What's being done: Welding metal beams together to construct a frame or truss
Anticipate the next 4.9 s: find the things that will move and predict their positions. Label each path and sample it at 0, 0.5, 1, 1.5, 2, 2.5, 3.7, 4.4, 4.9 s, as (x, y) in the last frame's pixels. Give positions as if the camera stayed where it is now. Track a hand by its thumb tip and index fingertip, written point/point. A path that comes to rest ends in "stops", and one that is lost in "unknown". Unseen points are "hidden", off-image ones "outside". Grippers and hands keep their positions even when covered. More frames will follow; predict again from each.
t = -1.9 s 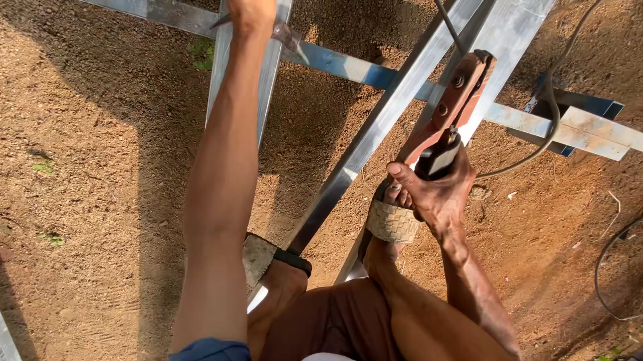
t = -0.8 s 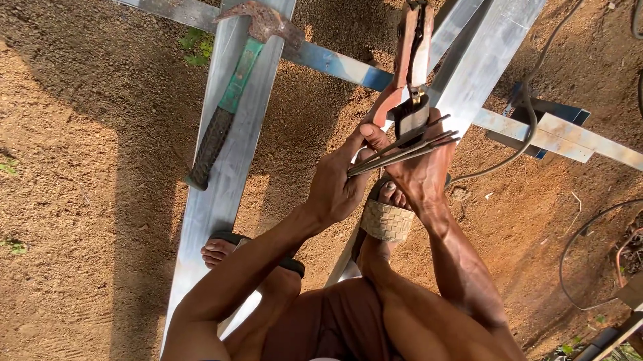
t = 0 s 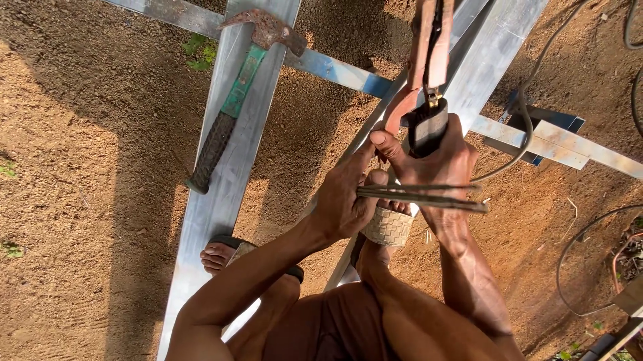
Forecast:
red and black welding electrode holder: (426, 85) (432, 75) (430, 96) (409, 95) (403, 95) (417, 93) (410, 95) stops
bunch of welding rods: (420, 196) (439, 206) (434, 185) (414, 165) (410, 163) (415, 169) (407, 167) stops
left hand: (376, 175)/(377, 136) (389, 179)/(382, 128) (383, 176)/(378, 136) (375, 167)/(368, 133) (374, 165)/(367, 131) (374, 168)/(369, 136) (369, 166)/(364, 131) stops
right hand: (373, 136)/(428, 136) (377, 125)/(435, 123) (370, 137)/(427, 132) (357, 138)/(408, 134) (360, 138)/(408, 127) (360, 140)/(424, 120) (358, 138)/(415, 125) stops

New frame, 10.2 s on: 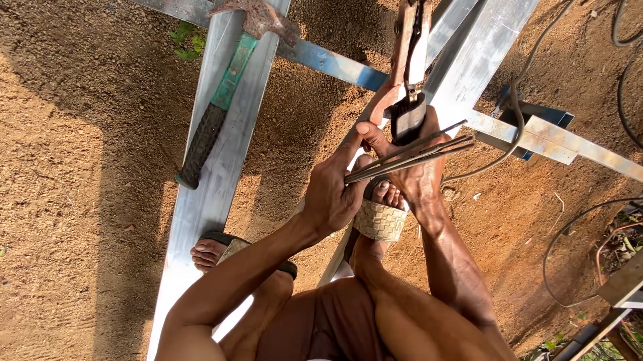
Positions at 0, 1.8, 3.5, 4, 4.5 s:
red and black welding electrode holder: (406, 82) (295, 176) (303, 158) (311, 158) (362, 126)
bunch of welding rods: (407, 157) (191, 319) (188, 279) (201, 275) (228, 177)
green-handled claw hammer: (227, 87) (227, 87) (392, 26) (387, 25) (422, 34)
left hand: (365, 160)/(364, 121) (292, 242)/(292, 236) (294, 219)/(295, 201) (297, 216)/(298, 195) (349, 185)/(340, 207)
right hand: (356, 127)/(406, 116) (199, 114)/(220, 111) (375, 6)/outside outside (417, 26)/(417, 16)

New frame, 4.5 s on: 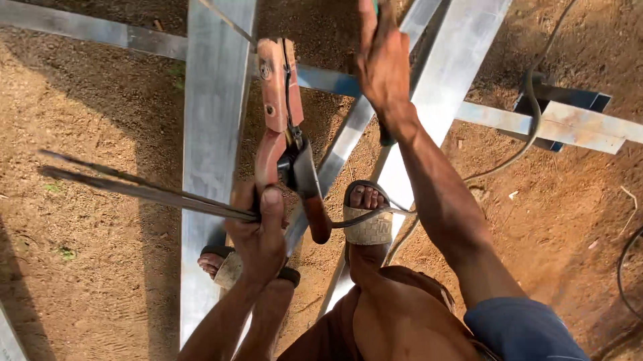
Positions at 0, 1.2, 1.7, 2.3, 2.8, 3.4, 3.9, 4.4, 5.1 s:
red and black welding electrode holder: (287, 135) (424, 84) (285, 130) (260, 146) (262, 142) (261, 146) (262, 139) (263, 143) (259, 132)
bunch of welding rods: (149, 191) (361, 21) (241, 81) (185, 78) (180, 72) (188, 78) (176, 68) (192, 82) (172, 66)
green-handled claw hammer: (380, 35) (461, 75) stops
left hand: (273, 193)/(275, 212) (343, 133)/(342, 152) (200, 123)/(220, 143) (186, 124)/(217, 116) (187, 124)/(214, 113) (189, 132)/(214, 122) (181, 123)/(211, 109) (194, 139)/(218, 125) (182, 123)/(210, 109)
right hand: (371, 28)/(369, 19) (364, 169)/(377, 145) (215, 132)/(248, 146) (216, 150)/(268, 161) (218, 152)/(265, 160) (217, 152)/(264, 160) (217, 152)/(263, 159) (216, 151)/(264, 158) (209, 145)/(258, 151)

